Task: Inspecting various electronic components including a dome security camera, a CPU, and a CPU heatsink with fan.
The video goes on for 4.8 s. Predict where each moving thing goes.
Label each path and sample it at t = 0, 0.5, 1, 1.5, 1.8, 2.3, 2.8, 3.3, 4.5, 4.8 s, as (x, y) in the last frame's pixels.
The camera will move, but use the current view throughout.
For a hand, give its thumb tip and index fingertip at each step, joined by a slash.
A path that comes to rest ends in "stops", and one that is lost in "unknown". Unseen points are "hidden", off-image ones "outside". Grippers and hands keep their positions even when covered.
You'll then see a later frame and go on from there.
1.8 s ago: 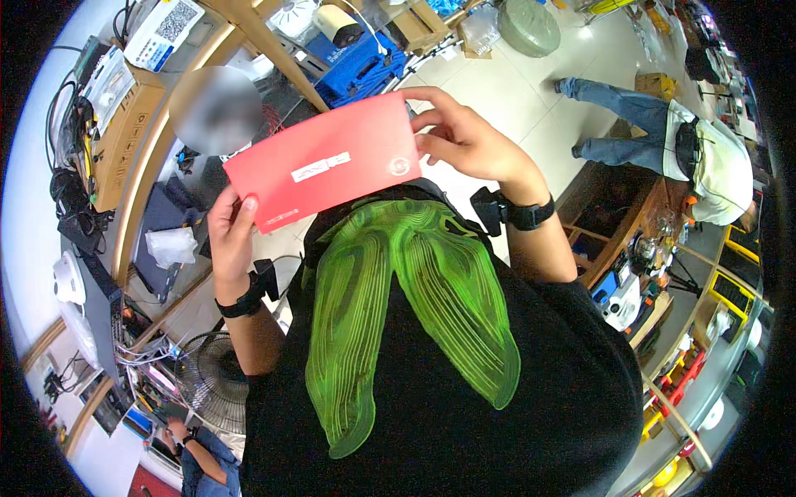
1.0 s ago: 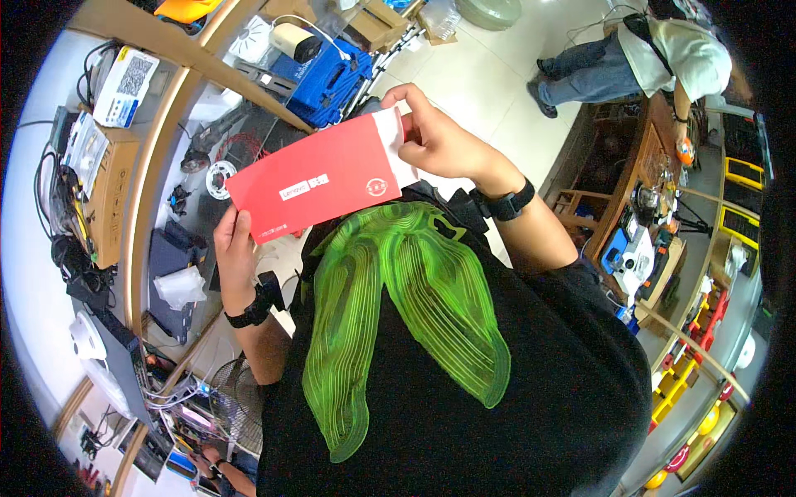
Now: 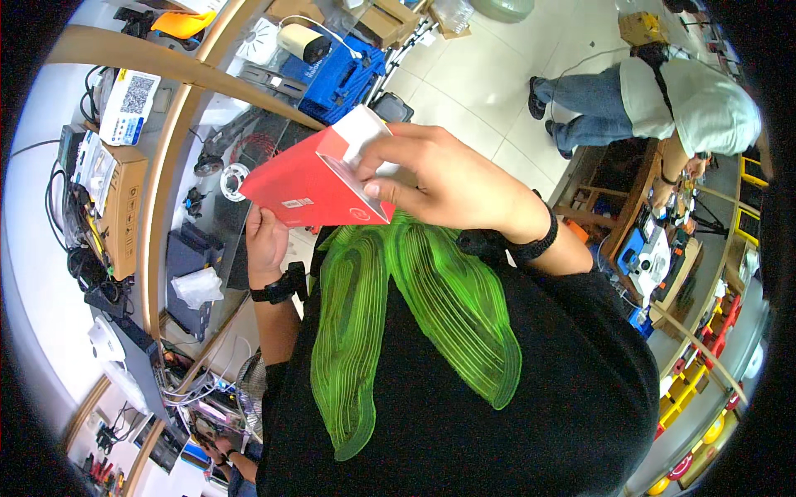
red Lenovo box: (313, 184) (314, 176) (301, 165) (311, 159) (327, 155) (321, 154) (339, 160) (341, 166) (331, 156) (338, 158)
white and red plastic packet: (345, 170) (366, 133) (393, 91) (398, 82) hidden hidden hidden hidden hidden hidden
left hand: (263, 208)/(270, 182) (255, 207)/(260, 183) (237, 207)/(243, 183) (243, 200)/(250, 177) (257, 195)/(263, 171) (256, 192)/(265, 170) (262, 191)/(277, 171) (264, 197)/(279, 174) (264, 184)/(271, 160) (265, 189)/(270, 164)
right hand: (377, 193)/(371, 174) (378, 163)/(375, 151) (432, 76)/(430, 82) (442, 67)/(441, 70) (389, 119)/(380, 112) (379, 123)/(376, 55) (396, 181)/(374, 64) (406, 236)/(359, 79) (364, 130)/(362, 50) (380, 106)/(373, 74)

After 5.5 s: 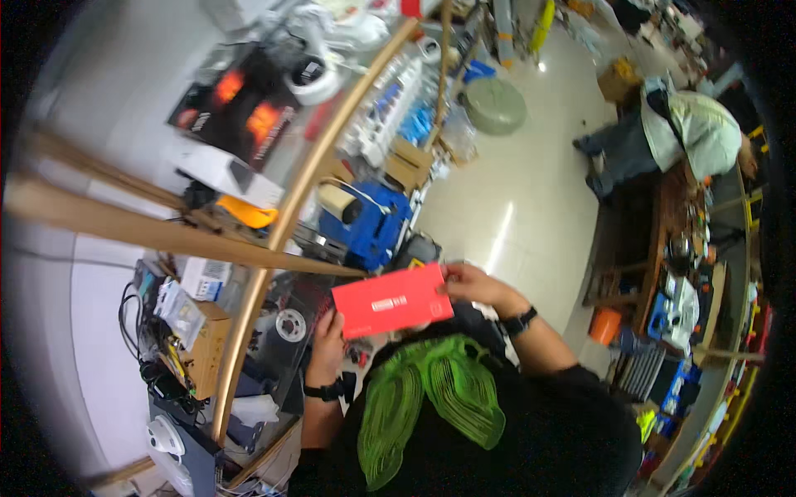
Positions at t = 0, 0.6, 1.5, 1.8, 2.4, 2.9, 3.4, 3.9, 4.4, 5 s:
red Lenovo box: (391, 301) (374, 226) (313, 113) (313, 113) (313, 113) hidden hidden hidden hidden hidden
white camera mounting bracket: hidden (460, 258) (460, 258) (460, 258) (452, 264) (469, 252) (415, 288) (359, 318) (307, 333) (290, 306)
round white mounting plate: (290, 326) (290, 326) (290, 326) (290, 326) (290, 326) (290, 326) (290, 326) (292, 327) (280, 352) (244, 368)
left hand: (339, 313)/(349, 302) (370, 253)/(366, 249) (403, 311)/(405, 317) (418, 345)/(418, 351) (413, 376)/(413, 378) (423, 354)/(418, 354) (416, 333)/(402, 328) (306, 318)/(301, 318) (291, 352)/(286, 351) (323, 322)/(312, 327)
right hand: (438, 290)/(433, 284) (395, 228)/(391, 223) (431, 268)/(439, 274) (458, 270)/(471, 271) (461, 265)/(467, 265) (483, 263)/(482, 258) (448, 269)/(444, 269) (382, 311)/(386, 305) (295, 318)/(307, 320) (278, 323)/(277, 309)

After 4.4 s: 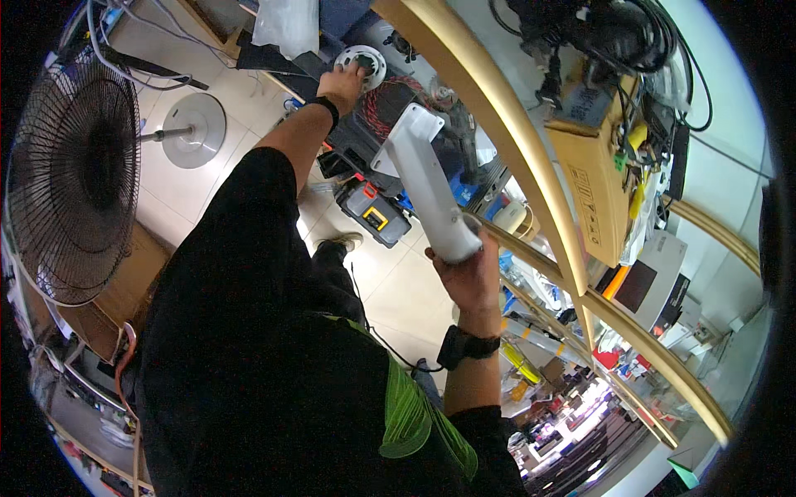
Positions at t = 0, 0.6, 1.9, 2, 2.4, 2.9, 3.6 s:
white camera mounting bracket: (427, 183) (438, 134) (422, 120) (424, 124) (433, 141) (436, 147) (443, 138)
round white mounting plate: (361, 67) (349, 1) stops
left hand: (357, 84)/(358, 75) (395, 158)/(385, 132) (382, 53)/(375, 40) (389, 44)/(381, 30) (417, 65)/(422, 53) (407, 56)/(419, 46) (389, 64)/(393, 43)
right hand: (486, 226)/(460, 216) (460, 153)/(461, 139) (445, 131)/(464, 129) (453, 138)/(471, 136) (462, 156)/(484, 148) (464, 167)/(485, 160) (472, 160)/(495, 152)

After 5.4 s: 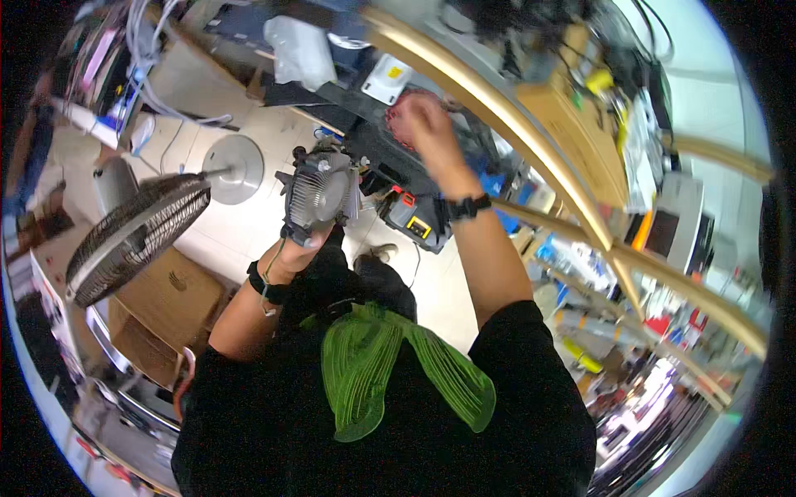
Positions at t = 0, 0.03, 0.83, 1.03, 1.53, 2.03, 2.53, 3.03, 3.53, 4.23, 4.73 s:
CPU heatsink with fan: (318, 194) (322, 196) (465, 326) (461, 332) (447, 368) (392, 304) (424, 302) (419, 295) (353, 257) (347, 250) (310, 226)
small translucent squeeze bottle: (352, 196) (358, 201) (494, 327) (488, 311) (508, 307) (550, 363) (574, 387) (573, 408) (548, 491) (578, 331) (610, 186)
left hand: (327, 238)/(337, 164) (327, 243)/(341, 164) (470, 396)/(495, 306) (462, 404)/(494, 304) (422, 451)/(516, 327) (390, 387)/(427, 278) (432, 377)/(454, 281) (423, 367)/(442, 271) (334, 332)/(367, 214) (310, 319)/(356, 229) (304, 291)/(316, 211)
right hand: (408, 107)/(407, 97) (402, 127)/(393, 116) (487, 316)/(506, 289) (477, 326)/(508, 295) (524, 309)/(520, 285) (581, 349)/(559, 343) (599, 373)/(592, 370) (588, 417)/(574, 381) outside/(550, 482) (579, 347)/(572, 319) (611, 184)/(620, 190)

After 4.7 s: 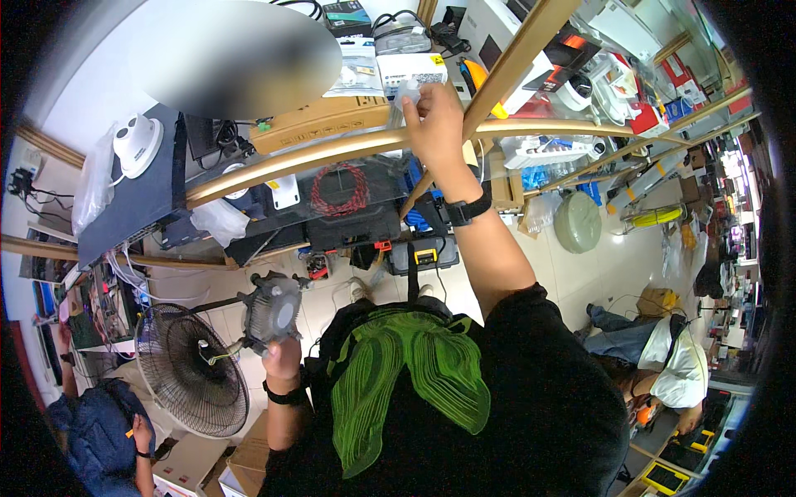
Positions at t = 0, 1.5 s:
CPU heatsink with fan: (271, 312) (489, 250)
left hand: (277, 346)/(267, 301) (438, 483)/(464, 487)
right hand: (406, 101)/(419, 93) (510, 260)/(495, 216)

